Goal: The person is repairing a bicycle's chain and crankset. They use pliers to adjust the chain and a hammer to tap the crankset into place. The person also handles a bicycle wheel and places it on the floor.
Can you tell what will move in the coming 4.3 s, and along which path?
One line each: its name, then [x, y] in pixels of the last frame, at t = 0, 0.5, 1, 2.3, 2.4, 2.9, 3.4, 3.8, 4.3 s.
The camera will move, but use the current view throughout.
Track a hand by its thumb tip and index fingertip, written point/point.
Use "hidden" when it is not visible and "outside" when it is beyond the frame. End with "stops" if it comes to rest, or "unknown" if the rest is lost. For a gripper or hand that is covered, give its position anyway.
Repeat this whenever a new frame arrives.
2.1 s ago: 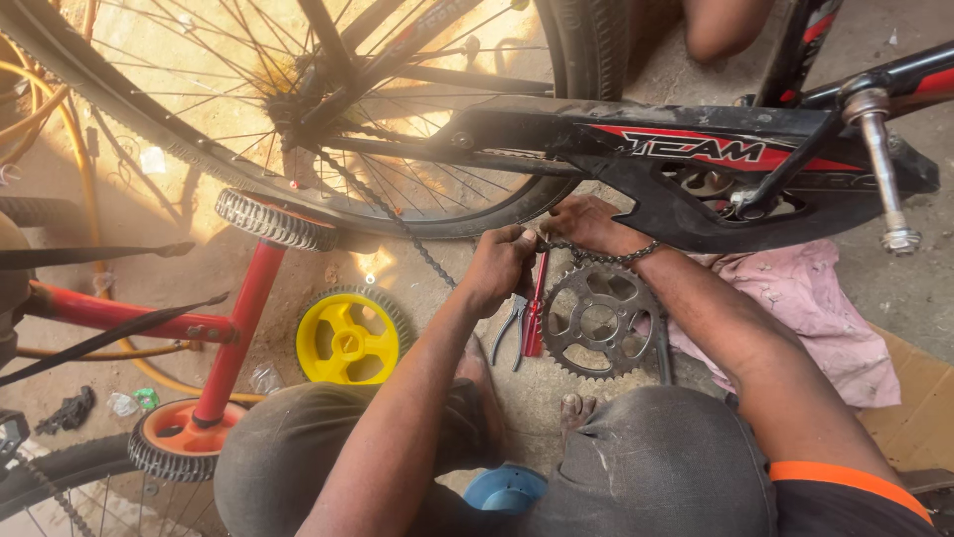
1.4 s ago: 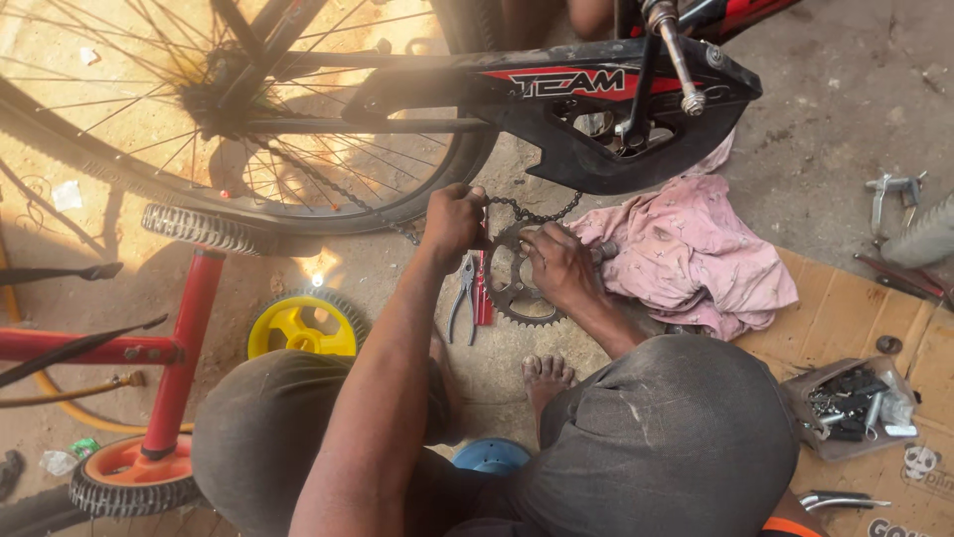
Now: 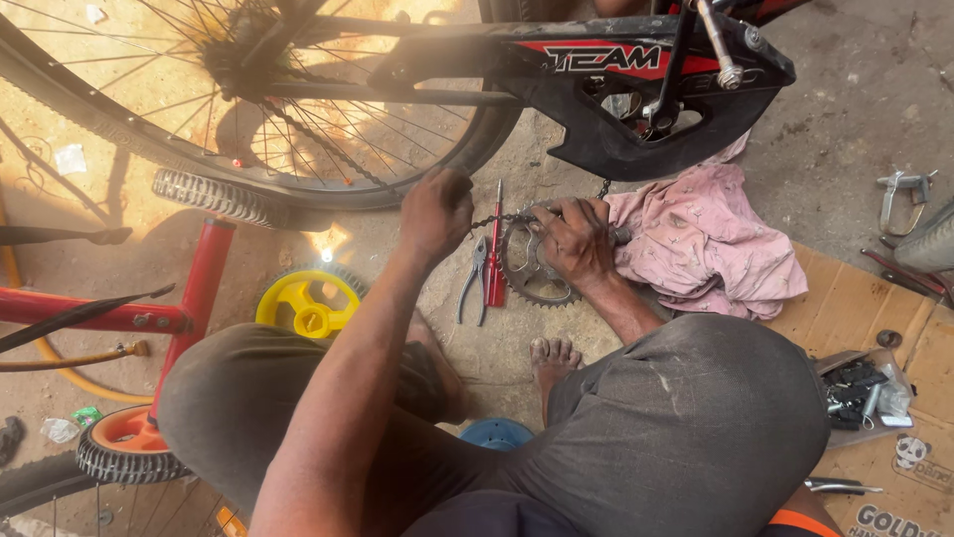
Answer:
bicycle chain: [484, 222] [472, 233] [474, 236] [439, 210] [429, 201] [515, 214] stops
steel claw hammer: [619, 239] [619, 239] [619, 239] [619, 239] [619, 239] [619, 239] [619, 259] [619, 271] [630, 271]
left hand: [464, 199]/[466, 191] [474, 252]/[466, 247] [459, 221]/[458, 220] [528, 216]/[516, 208] [514, 207]/[509, 201] [508, 214]/[501, 216] [500, 220]/[500, 215] [494, 218]/[498, 215] [490, 219]/[495, 216]
right hand: [546, 225]/[536, 209] [534, 233]/[528, 216] [535, 237]/[527, 222] [551, 228]/[534, 217] [556, 229]/[535, 216] [548, 219]/[537, 208] [601, 217]/[616, 197] [610, 306]/[626, 288] [600, 306]/[616, 281]

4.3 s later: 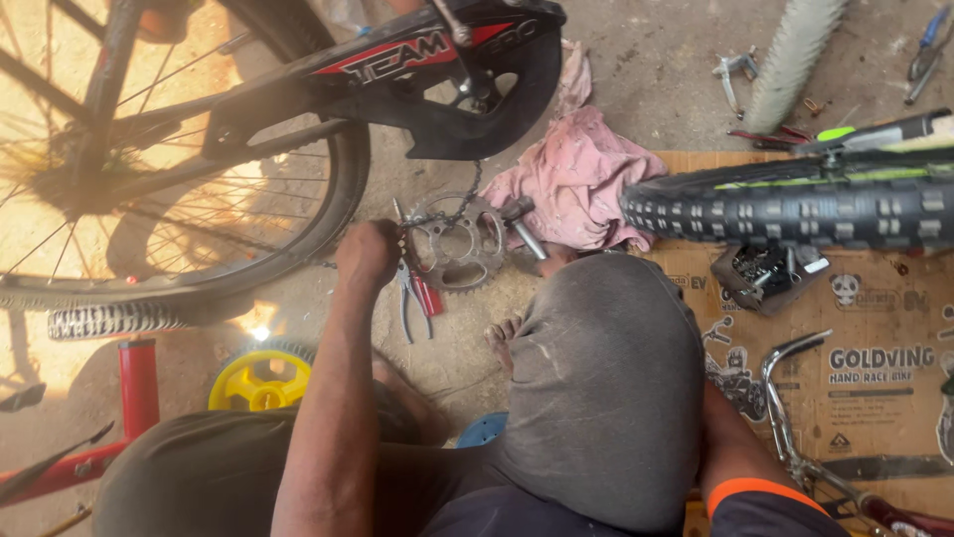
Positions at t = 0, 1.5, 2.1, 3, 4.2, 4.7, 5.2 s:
bicycle chain: [417, 222] [367, 239] stops
steel claw hammer: [525, 231] [457, 222] [453, 218] [453, 219] [493, 210] [453, 226] [456, 216]
left hand: [393, 237]/[399, 233] [405, 227]/[407, 230] stops
right hand: [527, 274]/[531, 246] [482, 245]/[463, 214] [485, 242]/[466, 213] [483, 240]/[463, 214] [509, 244]/[507, 207] [486, 250]/[467, 220] [484, 241]/[469, 209]

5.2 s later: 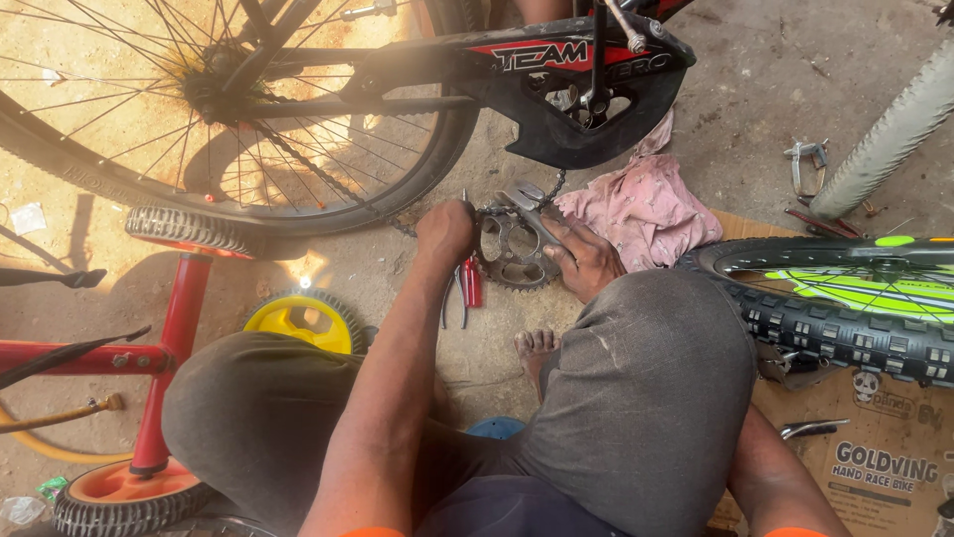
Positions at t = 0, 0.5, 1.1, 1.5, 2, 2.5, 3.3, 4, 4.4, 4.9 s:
bicycle chain: [484, 212] [485, 212] [520, 201] [492, 158] [381, 194] [381, 194] [353, 194] [368, 162] [370, 171] [391, 188]
steel claw hammer: [534, 219] [529, 222] [599, 250] stops
left hand: [472, 218]/[469, 220] [477, 219]/[470, 225] [502, 210]/[495, 208] [464, 177]/[463, 173] [449, 145]/[446, 126] [260, 118]/[251, 111] [245, 101]/[231, 96] [121, 62]/[134, 56] [157, 102]/[168, 85] [148, 83]/[152, 80]
right hand: [548, 251]/[542, 217] [549, 253]/[543, 221] [579, 274]/[579, 247] [582, 272]/[582, 251] [591, 210]/[596, 193] [682, 147]/[666, 121] [461, 118]/[458, 84] [483, 124]/[481, 92] [478, 123]/[479, 93] [554, 111]/[559, 85]

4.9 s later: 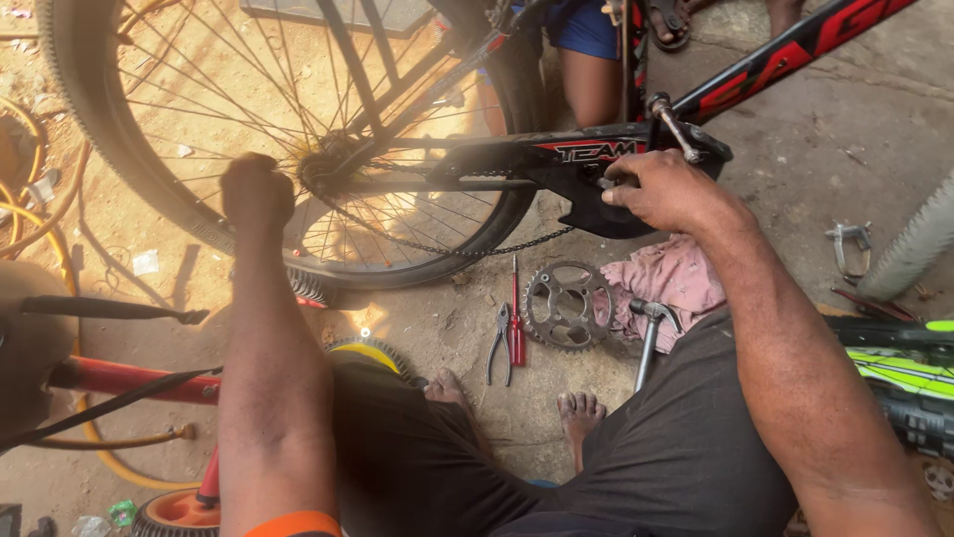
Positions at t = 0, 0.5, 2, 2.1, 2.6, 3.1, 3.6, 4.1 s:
bicycle chain: [447, 252] [447, 252] [447, 252] [447, 252] [471, 259] [464, 264] [471, 246] [478, 243]
crank arm with pedal spindle: [660, 107] [660, 107] [660, 107] [660, 107] [660, 107] [660, 107] [624, 126] [598, 132]
left hand: [275, 165]/[277, 162] [518, 149]/[519, 141] [362, 206]/[352, 194] [396, 190]/[379, 164] [550, 247]/[551, 255] [523, 224]/[535, 218] [521, 228]/[558, 222] [528, 223]/[586, 218]
right hand: [606, 197]/[611, 175] [707, 230]/[713, 211] [709, 197]/[710, 191] [725, 202]/[727, 201] [732, 148]/[700, 156] [692, 171]/[660, 165] [682, 178]/[654, 175] [686, 182]/[659, 177]

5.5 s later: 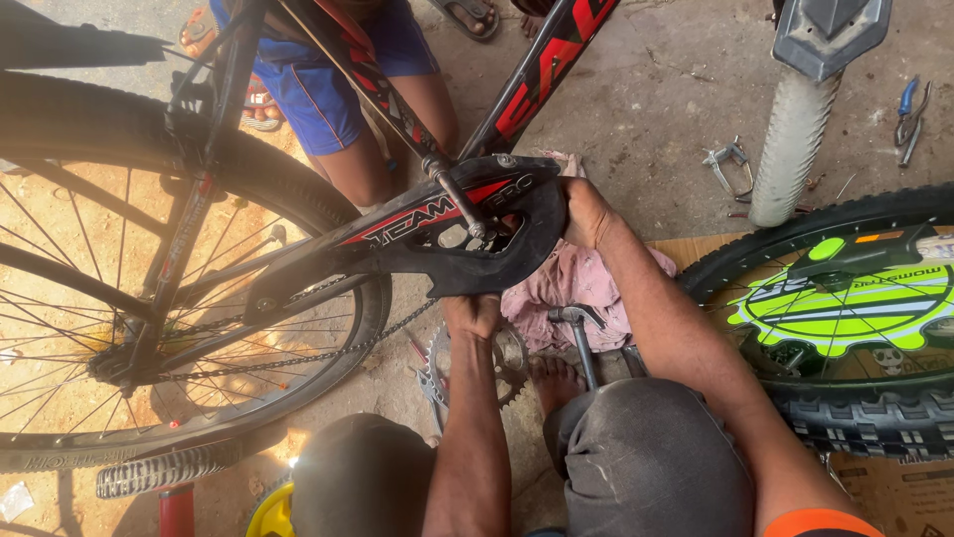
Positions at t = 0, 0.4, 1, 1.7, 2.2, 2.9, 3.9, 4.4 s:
bicycle chain: [373, 342] [370, 334] [373, 333] [369, 339] [376, 323] [384, 317] [354, 316] [331, 320]
crank arm with pedal spindle: [435, 166] [413, 182] [417, 179] [452, 156] [396, 196] [373, 227] [367, 242] [370, 272]
left hand: [461, 260]/[462, 255] [444, 259]/[471, 248] [443, 253]/[454, 258] [452, 252]/[451, 247] [457, 262]/[474, 248] [473, 262]/[494, 246] [419, 294]/[466, 253] [409, 297]/[459, 254]
right hand: [539, 177]/[513, 184] [552, 179]/[524, 176] [554, 165]/[517, 168] [565, 173]/[531, 179] [549, 159]/[513, 173] [540, 166]/[512, 170] [545, 166]/[510, 171] [566, 146]/[522, 162]

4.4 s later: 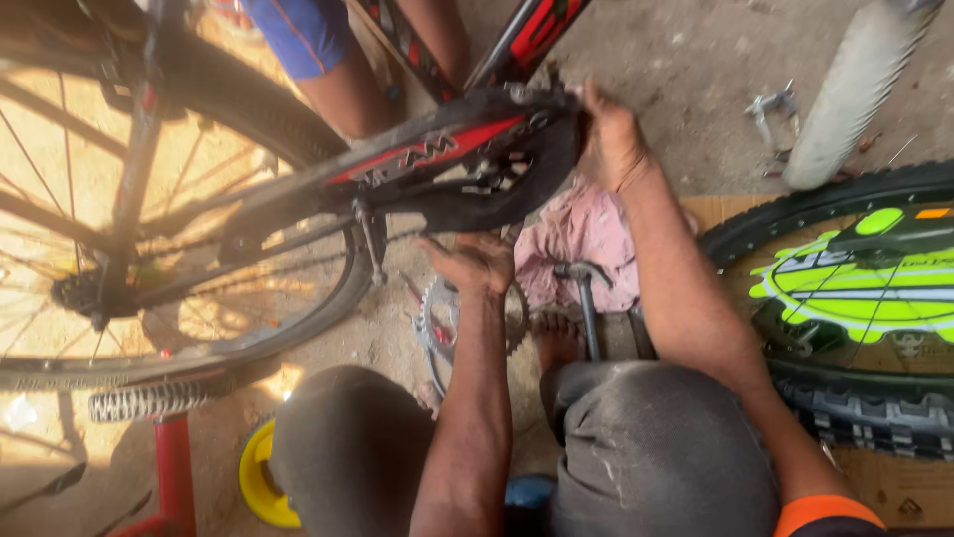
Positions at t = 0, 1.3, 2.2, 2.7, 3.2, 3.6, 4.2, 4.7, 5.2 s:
bicycle chain: [320, 260] [256, 282] stops
loose metal sprocket: [447, 316] [447, 316] [447, 316] [447, 316] [464, 301] [470, 306] [581, 362] [698, 453] [816, 482]
crank arm with pedal spindle: [362, 210] [401, 188] [425, 182] [400, 189] [382, 202] [385, 208] [391, 205] [414, 208] [449, 198]
left hand: [407, 239]/[463, 196] [365, 199]/[347, 186] [411, 223]/[410, 203] [424, 246]/[409, 218] [420, 259]/[394, 244] [438, 257]/[416, 220] [431, 248]/[415, 212] [456, 250]/[441, 230] [491, 240]/[482, 218]
right hand: [594, 76]/[541, 93] [552, 53]/[521, 65] [590, 166]/[581, 167] [517, 345]/[510, 332] [501, 309]/[503, 298] [497, 296]/[496, 287] [601, 364]/[599, 352] [695, 432]/[698, 417] [786, 435]/[775, 415]

